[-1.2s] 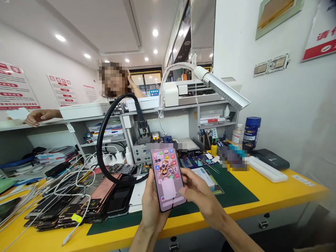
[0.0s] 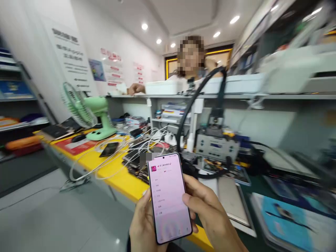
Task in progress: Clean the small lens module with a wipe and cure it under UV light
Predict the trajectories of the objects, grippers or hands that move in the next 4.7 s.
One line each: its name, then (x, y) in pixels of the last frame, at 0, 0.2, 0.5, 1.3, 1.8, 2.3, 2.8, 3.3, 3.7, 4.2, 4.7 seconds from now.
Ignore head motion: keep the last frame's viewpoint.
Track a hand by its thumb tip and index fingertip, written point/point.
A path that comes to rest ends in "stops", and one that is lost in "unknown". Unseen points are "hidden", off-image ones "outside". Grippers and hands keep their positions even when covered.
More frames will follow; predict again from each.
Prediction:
smartphone with pinkish screen and light blue back: (170, 198) (121, 166) outside hidden hidden hidden hidden hidden hidden hidden hidden
left hand: (152, 191)/(159, 179) (105, 168)/(122, 158) outside unknown
right hand: (180, 194)/(170, 173) (124, 180)/(124, 145) outside unknown

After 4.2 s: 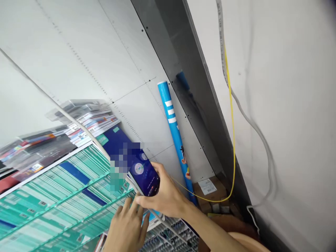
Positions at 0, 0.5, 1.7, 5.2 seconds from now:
smartphone with pinkish screen and light blue back: (143, 172) (142, 175) (156, 168) hidden
right hand: (139, 201)/(150, 163) (140, 201)/(150, 161) (155, 192)/(164, 155) unknown

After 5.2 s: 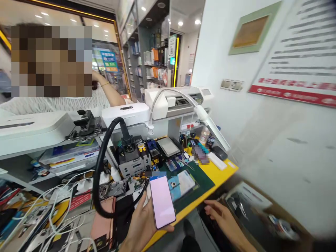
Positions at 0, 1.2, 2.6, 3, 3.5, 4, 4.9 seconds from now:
smartphone with pinkish screen and light blue back: (162, 200) (164, 167) (165, 169) (163, 169) (164, 169) (161, 169) (145, 224)
left hand: (149, 192)/(165, 188) (167, 168)/(171, 165) (168, 172)/(169, 165) (166, 172)/(169, 166) (166, 172)/(169, 166) (162, 171)/(169, 165) (142, 241)/(150, 217)
right hand: (205, 205)/(203, 204) (177, 173)/(170, 168) (172, 172)/(171, 172) (175, 169)/(169, 169) (176, 167)/(168, 168) (178, 170)/(171, 165) (162, 228)/(150, 221)

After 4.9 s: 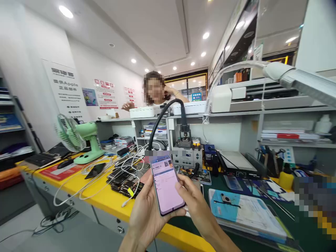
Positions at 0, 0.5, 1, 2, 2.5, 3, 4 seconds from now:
smartphone with pinkish screen and light blue back: (167, 184) (126, 161) (122, 86) (159, 83) (168, 83) (168, 83) hidden
metal tweezers: (276, 204) (276, 204) (276, 204) (276, 204) (276, 204) (276, 204) (274, 182)
left hand: (157, 177)/(172, 170) (119, 157)/(137, 154) (120, 108)/(125, 111) unknown
right hand: (177, 182)/(171, 175) (172, 179)/(166, 172) (230, 171)/(220, 172) (247, 171)/(254, 186) unknown

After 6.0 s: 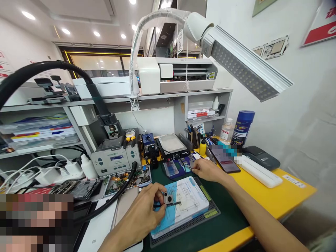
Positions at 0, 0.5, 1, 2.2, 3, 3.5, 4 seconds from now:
small lens module with black flex strip: (169, 200) (168, 203) (169, 204) (169, 194) (167, 193) (164, 194) (168, 193)
metal tweezers: (188, 165) (204, 172) stops
black flashlight with wrist strap: (153, 155) (151, 157) (159, 151) (176, 159) (172, 174) (176, 171) (181, 167)
left hand: (164, 205)/(166, 197) (161, 211)/(163, 201) (161, 211)/(164, 201) (163, 199)/(165, 196) stops
right hand: (192, 168)/(194, 168) (149, 161)/(152, 158) (155, 151)/(158, 149) (173, 156)/(181, 170) (179, 186)/(183, 198) unknown

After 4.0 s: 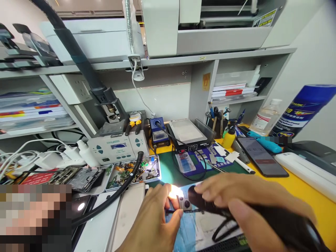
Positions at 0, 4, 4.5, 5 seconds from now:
small lens module with black flex strip: (185, 203) (185, 203) (185, 202) (181, 197)
black flashlight with wrist strap: (247, 213) hidden hidden (255, 234)
left hand: (176, 209)/(175, 213) (178, 209)/(180, 204) (177, 206)/(182, 201) (179, 203)/(179, 190)

